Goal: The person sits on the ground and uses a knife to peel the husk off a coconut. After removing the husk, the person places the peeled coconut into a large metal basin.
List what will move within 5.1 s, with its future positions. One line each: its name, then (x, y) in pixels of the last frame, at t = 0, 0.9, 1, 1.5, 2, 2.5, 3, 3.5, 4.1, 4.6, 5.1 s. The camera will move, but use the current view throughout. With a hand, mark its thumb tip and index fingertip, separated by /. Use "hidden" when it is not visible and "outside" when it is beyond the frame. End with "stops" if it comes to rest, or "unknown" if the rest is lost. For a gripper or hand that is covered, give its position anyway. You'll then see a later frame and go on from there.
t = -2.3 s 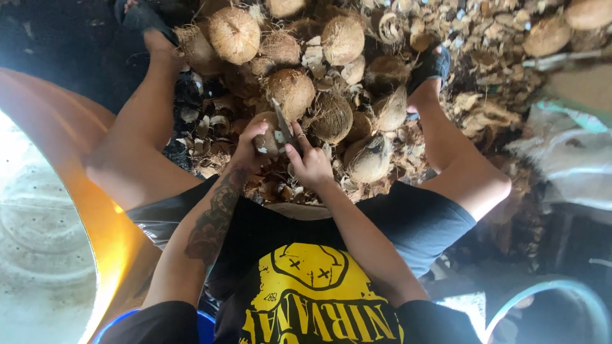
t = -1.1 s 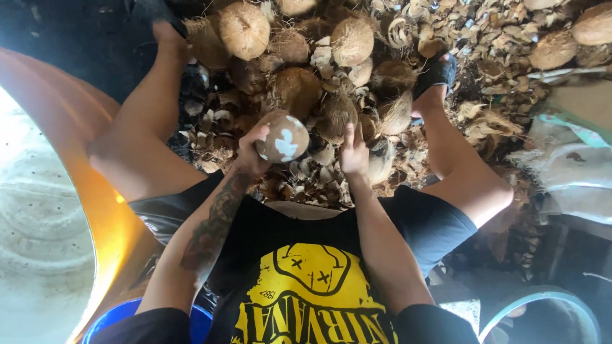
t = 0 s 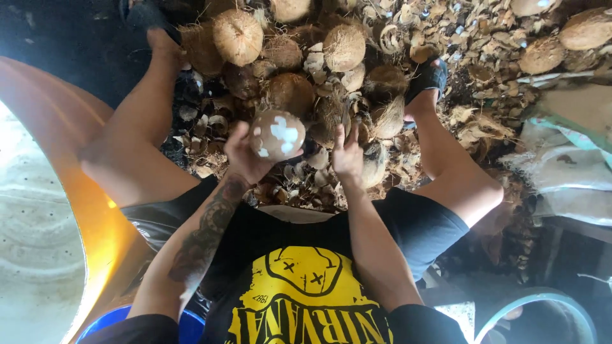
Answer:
shelled brown coconut with white patches: (277, 136) (274, 138) (276, 136) (284, 142) (272, 140) (277, 142) (276, 142) (277, 151) (271, 143) (277, 141) (281, 153)
broad-bladed knife: (346, 124) (276, 148) (277, 145) (368, 122) (286, 138) (301, 129) (279, 144) (360, 118) (278, 133) (287, 124) (361, 115)
left hand: (254, 119)/(281, 117) (264, 113)/(278, 127) (264, 114)/(275, 126) (267, 118)/(291, 122) (263, 119)/(275, 119) (269, 113)/(281, 127) (267, 119)/(278, 132) (268, 124)/(284, 129) (257, 117)/(275, 125) (265, 113)/(283, 118) (275, 147)/(291, 128)
right hand: (333, 122)/(347, 121) (272, 169)/(287, 125) (273, 166)/(288, 124) (353, 119)/(366, 121) (277, 151)/(296, 124) (296, 148)/(313, 118) (278, 163)/(291, 125) (355, 117)/(366, 112) (275, 153)/(290, 119) (280, 142)/(295, 114) (352, 108)/(351, 115)

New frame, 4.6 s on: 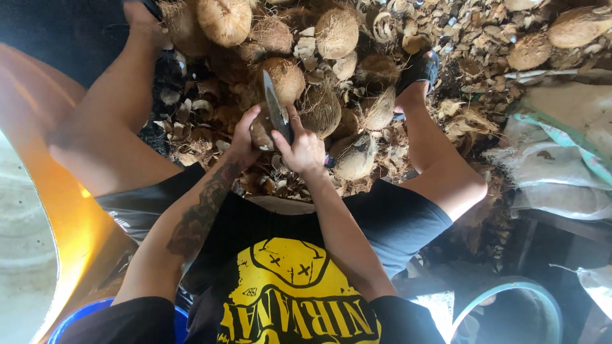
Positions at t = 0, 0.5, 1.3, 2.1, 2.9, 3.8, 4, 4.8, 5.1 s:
shelled brown coconut with white patches: (268, 132) (272, 145) (273, 142) (258, 128) (267, 133) (267, 135) (261, 138) (253, 125) (262, 130)
broad-bladed knife: (278, 115) (355, 108) (333, 112) (306, 111) (323, 111) (339, 106) (325, 111) (265, 132) (328, 107)
left hand: (256, 101)/(274, 107) (266, 139)/(283, 119) (264, 125)/(280, 117) (238, 105)/(261, 107) (258, 105)/(270, 115) (250, 106)/(275, 112) (232, 107)/(281, 120) (237, 105)/(259, 107) (245, 104)/(269, 110)
right hand: (271, 133)/(287, 104) (346, 100)/(345, 108) (323, 114)/(330, 102) (296, 125)/(305, 101) (308, 120)/(322, 102) (320, 116)/(350, 109) (309, 120)/(336, 111) (261, 153)/(278, 110) (311, 114)/(338, 104)

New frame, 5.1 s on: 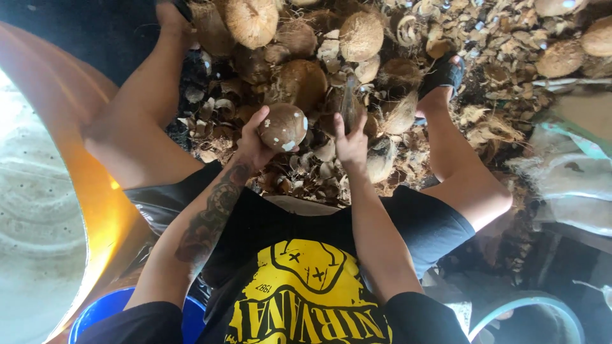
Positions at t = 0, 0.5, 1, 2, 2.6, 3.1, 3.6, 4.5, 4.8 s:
shelled brown coconut with white patches: (283, 128) (275, 126) (278, 123) outside (71, 193) (109, 180) (98, 185) hidden hidden
broad-bladed knife: (349, 107) (364, 123) (345, 146) hidden hidden hidden hidden (343, 143) (343, 143)
left hand: (268, 101)/(289, 108) (260, 99)/(279, 107) (267, 97)/(274, 104) outside (93, 180)/(66, 178) (130, 176)/(106, 167) (87, 175)/(79, 168) (273, 113)/(269, 93) (270, 119)/(260, 101)
right hand: (332, 114)/(359, 104) (344, 136)/(367, 122) (343, 145)/(363, 136) outside (66, 152)/(81, 140) (58, 153)/(76, 144) (51, 163)/(70, 156) (357, 135)/(357, 135) (325, 159)/(330, 159)

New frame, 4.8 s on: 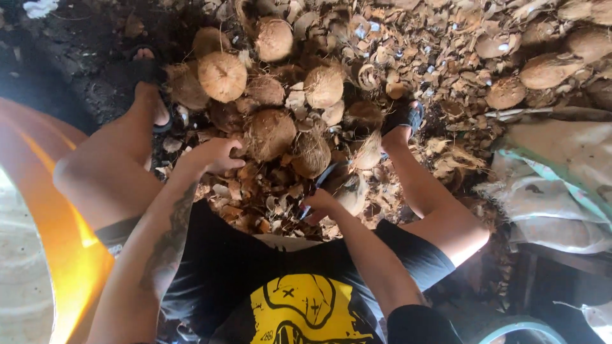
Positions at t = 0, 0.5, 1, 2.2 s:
pale pointed fibrous coconut: (367, 152) (367, 144) (365, 157) (304, 149)
left hand: (248, 166)/(238, 150) (244, 163)/(237, 149) (252, 160)/(244, 145) (295, 175)/(297, 106)
right hand: (305, 198)/(311, 197) (360, 149)/(370, 154) (366, 146)/(386, 135) (341, 122)/(327, 119)

